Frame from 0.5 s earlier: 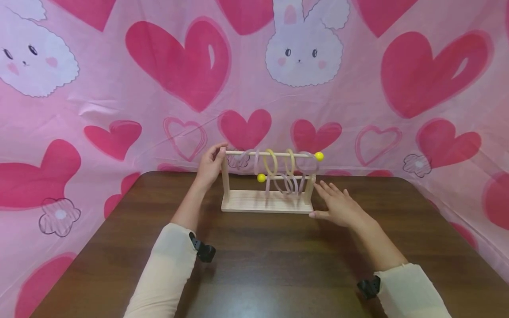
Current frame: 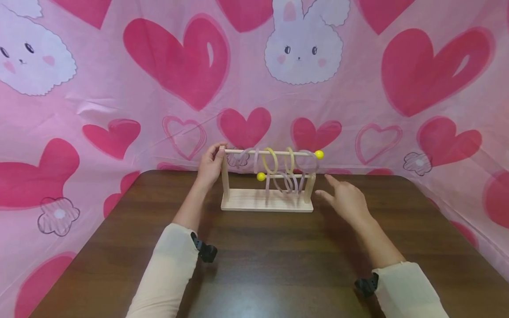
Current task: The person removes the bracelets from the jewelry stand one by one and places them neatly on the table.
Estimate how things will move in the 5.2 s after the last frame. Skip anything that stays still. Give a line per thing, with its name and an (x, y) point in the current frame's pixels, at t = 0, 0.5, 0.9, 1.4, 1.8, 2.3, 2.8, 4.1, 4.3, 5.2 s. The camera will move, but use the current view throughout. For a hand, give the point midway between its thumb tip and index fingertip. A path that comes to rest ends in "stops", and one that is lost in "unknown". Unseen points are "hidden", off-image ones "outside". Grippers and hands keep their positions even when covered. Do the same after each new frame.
translucent lilac bangle: (306, 162) (306, 162) (306, 162) (305, 161) (305, 161) (305, 161) (306, 159) (316, 155) (320, 155) (329, 147)
right hand: (323, 185) (326, 171) (321, 165) (318, 163) (318, 163) (316, 163) (317, 161) (325, 159) (327, 159) (337, 155)

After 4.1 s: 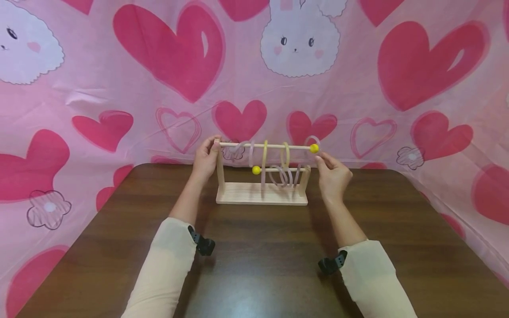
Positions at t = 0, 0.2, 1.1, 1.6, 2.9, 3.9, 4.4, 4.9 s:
translucent lilac bangle: (312, 149) (315, 149) (325, 142) (309, 147) (256, 189) (239, 207) (237, 216) (238, 225)
right hand: (320, 153) (322, 153) (332, 150) (320, 151) (268, 190) (248, 205) (247, 213) (245, 221)

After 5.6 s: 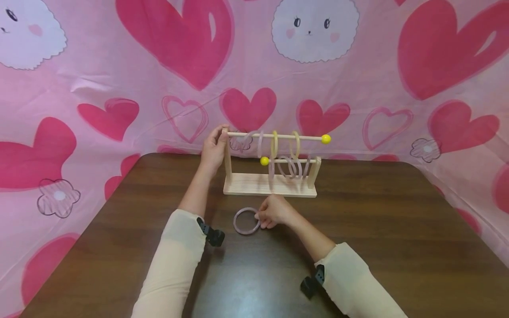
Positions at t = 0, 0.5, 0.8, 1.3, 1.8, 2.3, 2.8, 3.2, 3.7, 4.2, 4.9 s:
right hand: (256, 220) (255, 219) (256, 219) (260, 214) (268, 201) (278, 174) (292, 161) (296, 156) (291, 151) (294, 150) (295, 149)

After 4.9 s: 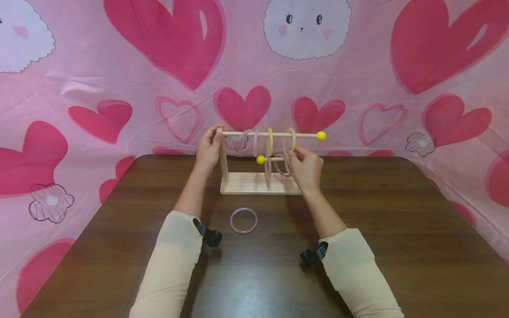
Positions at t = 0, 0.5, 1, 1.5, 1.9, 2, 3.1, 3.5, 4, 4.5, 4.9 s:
pale yellow bangle: (290, 141) (291, 141) (294, 141) (299, 141) (301, 141) (301, 140) (308, 140) (311, 140) (316, 140) (319, 139) (324, 139)
right hand: (291, 147) (292, 147) (296, 147) (300, 146) (302, 146) (302, 146) (309, 147) (311, 147) (315, 147) (318, 146) (321, 146)

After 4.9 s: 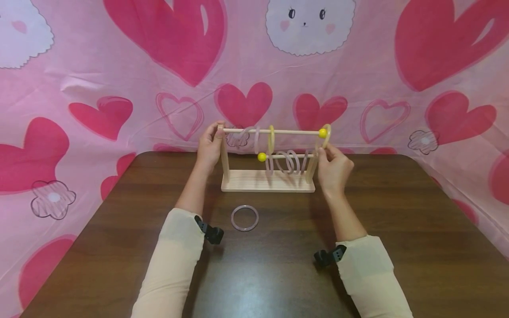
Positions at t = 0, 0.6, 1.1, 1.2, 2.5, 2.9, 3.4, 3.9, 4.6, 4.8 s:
pale yellow bangle: (326, 137) (333, 135) (338, 133) (338, 131) (318, 135) (307, 139) (296, 148) (286, 161) (278, 181) (277, 188)
right hand: (323, 144) (332, 143) (336, 142) (336, 141) (324, 142) (319, 142) (310, 150) (300, 159) (290, 176) (288, 182)

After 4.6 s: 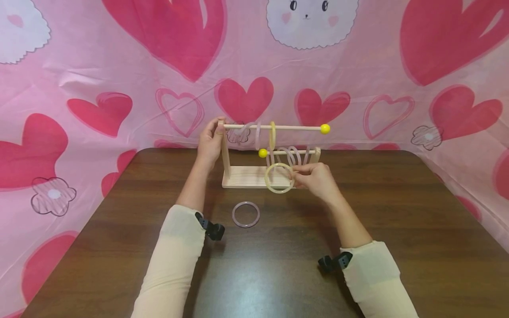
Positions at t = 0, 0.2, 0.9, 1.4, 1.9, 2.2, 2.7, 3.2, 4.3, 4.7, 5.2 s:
pale yellow bangle: (279, 178) (278, 185) (276, 206) (277, 212) stops
right hand: (291, 172) (289, 179) (285, 197) (285, 203) (285, 204) (284, 203) (281, 202) (280, 190) (278, 167) (279, 160) (279, 151)

